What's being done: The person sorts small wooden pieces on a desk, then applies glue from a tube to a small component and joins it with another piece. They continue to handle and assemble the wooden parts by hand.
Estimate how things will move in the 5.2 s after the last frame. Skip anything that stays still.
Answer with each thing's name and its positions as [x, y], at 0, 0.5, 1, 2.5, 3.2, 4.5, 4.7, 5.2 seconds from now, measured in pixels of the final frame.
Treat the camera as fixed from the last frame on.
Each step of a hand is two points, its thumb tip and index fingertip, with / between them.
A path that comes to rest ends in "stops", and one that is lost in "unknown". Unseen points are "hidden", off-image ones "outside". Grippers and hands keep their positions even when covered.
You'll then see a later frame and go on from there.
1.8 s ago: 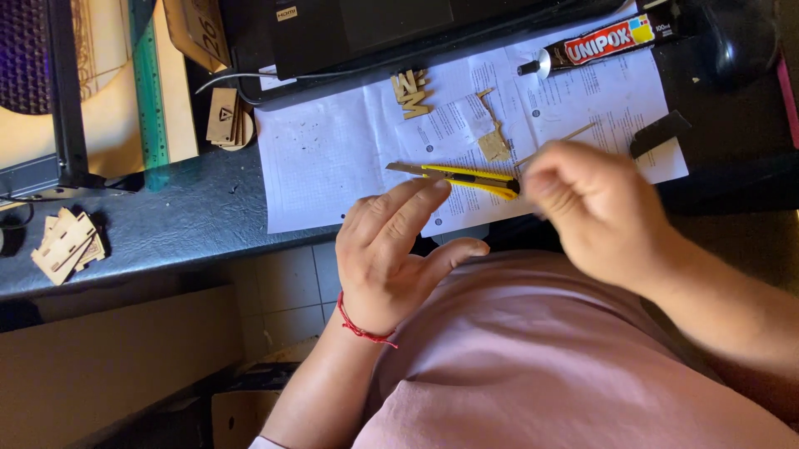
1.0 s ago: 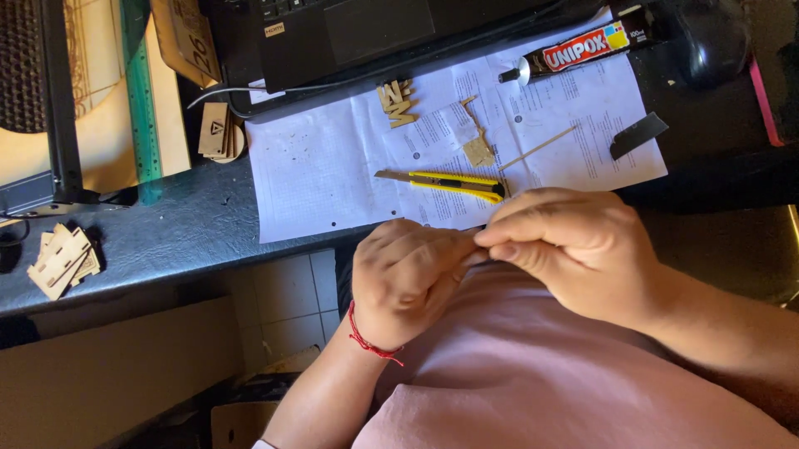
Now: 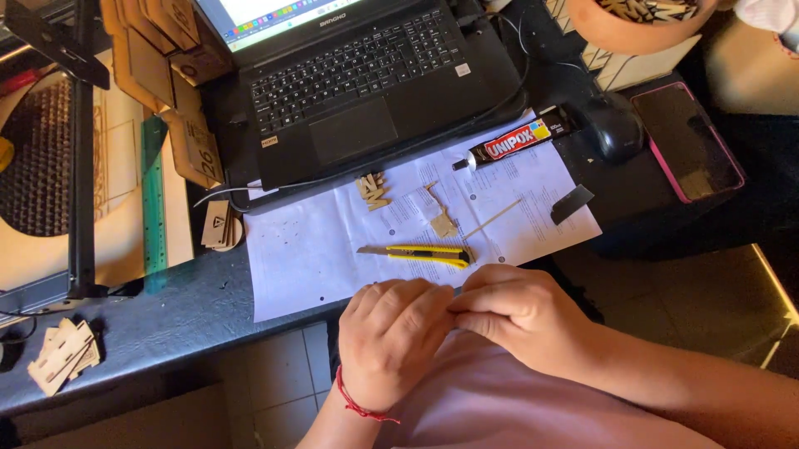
left hand: [445, 302]/[448, 291] [471, 324]/[470, 282] [421, 311]/[421, 312] [463, 295]/[453, 291] [464, 314]/[446, 284] [479, 327]/[459, 286] [479, 320]/[451, 284] [485, 317]/[445, 275]
right hand: [455, 320]/[447, 306] [464, 324]/[478, 329] [514, 250]/[540, 282] [482, 293]/[442, 285] [486, 331]/[481, 299] [495, 328]/[471, 293] [488, 325]/[481, 312] [487, 321]/[474, 313]

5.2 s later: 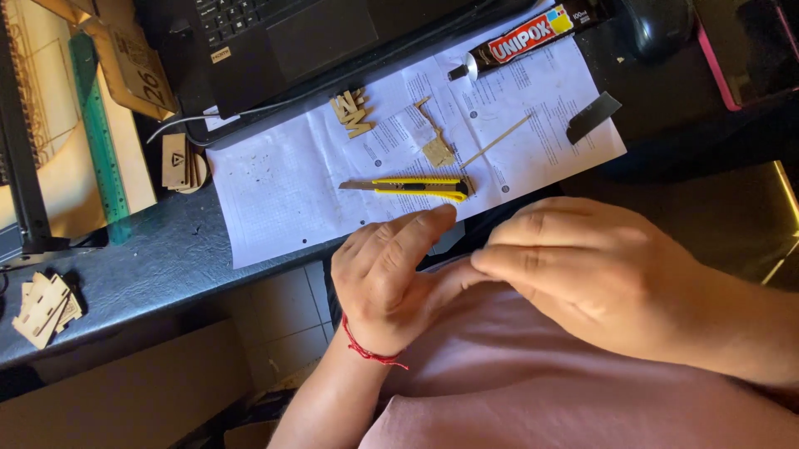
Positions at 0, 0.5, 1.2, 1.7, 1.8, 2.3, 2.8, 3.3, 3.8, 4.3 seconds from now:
left hand: [493, 262]/[444, 215] [489, 251]/[435, 227] [509, 289]/[414, 206] [482, 292]/[475, 207] [474, 285]/[485, 214] [494, 267]/[485, 263] [463, 262]/[467, 300] [457, 277]/[464, 300] [462, 273]/[475, 278] [483, 295]/[502, 253]
right hand: [496, 269]/[480, 260] [496, 269]/[501, 265] [517, 272]/[516, 267] [519, 245]/[528, 258] [551, 237]/[561, 261] [502, 252]/[488, 239] [522, 273]/[515, 260] [527, 268]/[526, 255] [519, 280]/[510, 269] [513, 261]/[512, 250]

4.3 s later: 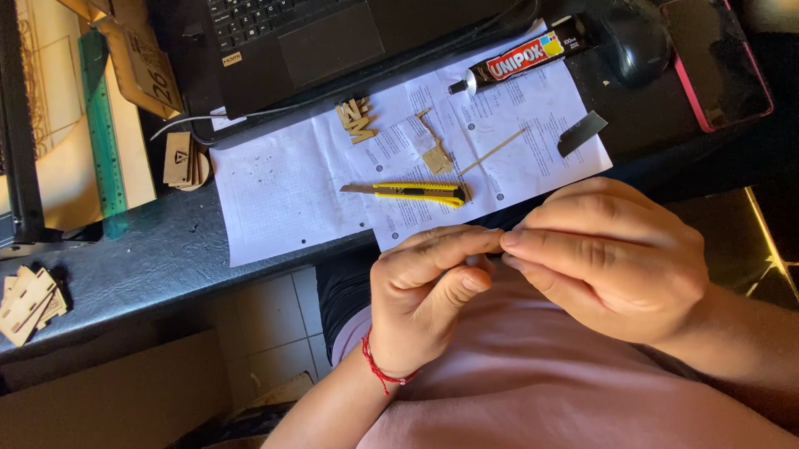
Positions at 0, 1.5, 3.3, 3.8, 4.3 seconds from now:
left hand: [484, 276]/[501, 241] [516, 304]/[462, 237] unknown
right hand: [511, 248]/[511, 237] [535, 302]/[521, 281] outside unknown

